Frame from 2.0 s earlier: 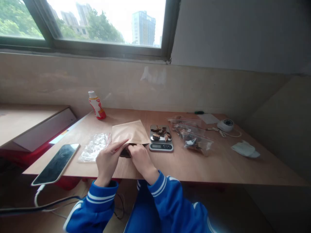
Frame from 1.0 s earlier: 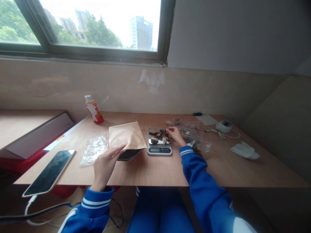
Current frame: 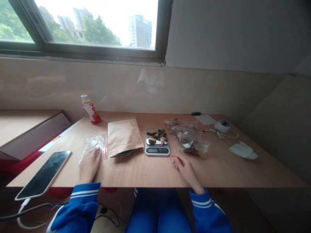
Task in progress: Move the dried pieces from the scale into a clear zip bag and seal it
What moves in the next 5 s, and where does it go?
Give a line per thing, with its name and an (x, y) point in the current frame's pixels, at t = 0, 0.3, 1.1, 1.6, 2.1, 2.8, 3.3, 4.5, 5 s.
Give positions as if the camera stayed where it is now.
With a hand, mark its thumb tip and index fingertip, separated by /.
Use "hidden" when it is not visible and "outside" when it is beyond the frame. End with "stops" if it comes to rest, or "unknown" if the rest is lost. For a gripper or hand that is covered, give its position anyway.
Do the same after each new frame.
clear zip bag with red seal: (95, 146) (95, 146) (91, 151) (91, 151) (91, 151) (91, 151) (91, 151) (97, 138) (134, 150)
left hand: (100, 152)/(100, 149) (98, 152)/(98, 150) (124, 150)/(126, 144) (118, 142)/(120, 138) (121, 147)/(124, 142) (117, 145)/(121, 140) (117, 146)/(120, 142) (96, 148)/(96, 142) (132, 173)/(137, 162)
right hand: (175, 156)/(171, 155) (165, 149)/(163, 142) (133, 172)/(126, 167) (131, 161)/(125, 157) unknown

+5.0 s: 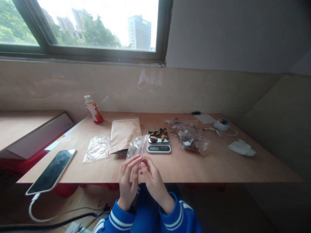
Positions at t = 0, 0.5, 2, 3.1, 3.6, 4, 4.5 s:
clear zip bag with red seal: (137, 148) (142, 150) (146, 143) (147, 146) stops
bunch of dried brown pieces: (158, 135) (158, 135) (158, 133) (155, 134) (157, 133) (153, 130) (153, 132)
left hand: (136, 168)/(140, 158) (144, 166)/(146, 160) (142, 148)/(138, 146) (143, 150)/(139, 147) (142, 149)/(137, 147) (143, 149)/(138, 145) (141, 151)/(135, 145)
right hand: (141, 163)/(137, 157) (150, 160)/(145, 158) (165, 139)/(163, 137) (157, 133)/(155, 130) (156, 139)/(154, 136) (152, 135)/(150, 131) (152, 132)/(151, 129)

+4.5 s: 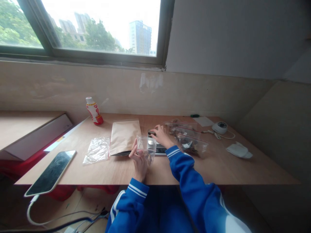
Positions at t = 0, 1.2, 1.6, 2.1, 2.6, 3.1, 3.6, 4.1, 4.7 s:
bunch of dried brown pieces: (153, 134) (157, 131) (155, 133) (149, 155) stops
right hand: (152, 134)/(151, 131) (155, 131)/(153, 128) (154, 132)/(153, 132) (159, 131)/(157, 128) (158, 136)/(156, 133) (156, 137)/(153, 134) (157, 138)/(153, 134) (147, 132)/(146, 130) (142, 140)/(145, 140)

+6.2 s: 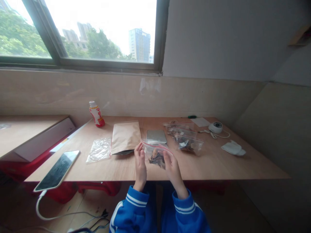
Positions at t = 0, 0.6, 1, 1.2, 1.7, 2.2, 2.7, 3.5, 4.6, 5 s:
clear zip bag with red seal: (155, 155) (165, 164) (168, 161) (167, 164) (166, 165) (167, 164) (166, 165) (167, 165) (165, 168) (164, 168)
bunch of dried brown pieces: (157, 159) (169, 168) (170, 164) (168, 169) (169, 169) (168, 166) (168, 168) (168, 168) (166, 170) (165, 171)
left hand: (142, 151)/(141, 145) (146, 153)/(146, 155) (151, 152)/(152, 153) (148, 152)/(149, 152) (148, 153)/(149, 153) (149, 156)/(149, 154) (149, 158)/(150, 155) (152, 159)/(152, 158) (151, 159)/(151, 163) (149, 160)/(148, 164)
right hand: (164, 152)/(158, 146) (183, 154)/(177, 154) (183, 150)/(179, 151) (185, 152)/(181, 155) (187, 154)/(182, 153) (190, 156)/(186, 156) (186, 155)/(183, 153) (185, 156)/(181, 155) (180, 158)/(178, 154) (177, 159)/(174, 158)

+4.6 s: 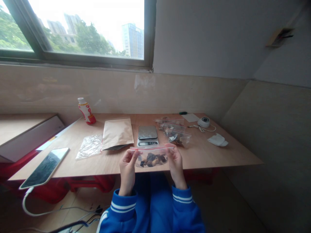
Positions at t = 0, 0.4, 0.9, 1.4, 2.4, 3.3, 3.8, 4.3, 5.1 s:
left hand: (138, 151)/(139, 154) (136, 152)/(136, 155) (135, 152)/(137, 154) (132, 152)/(134, 150) (134, 151)/(136, 149) (140, 151)/(140, 153) (139, 154)/(137, 156) (139, 152)/(140, 152) (139, 153)/(137, 154)
right hand: (166, 149)/(165, 146) (163, 150)/(161, 150) (163, 150)/(160, 150) (163, 150)/(160, 151) (165, 149)/(162, 150) (165, 149)/(163, 150) (165, 150)/(163, 149) (162, 151)/(162, 147) (161, 151)/(159, 151)

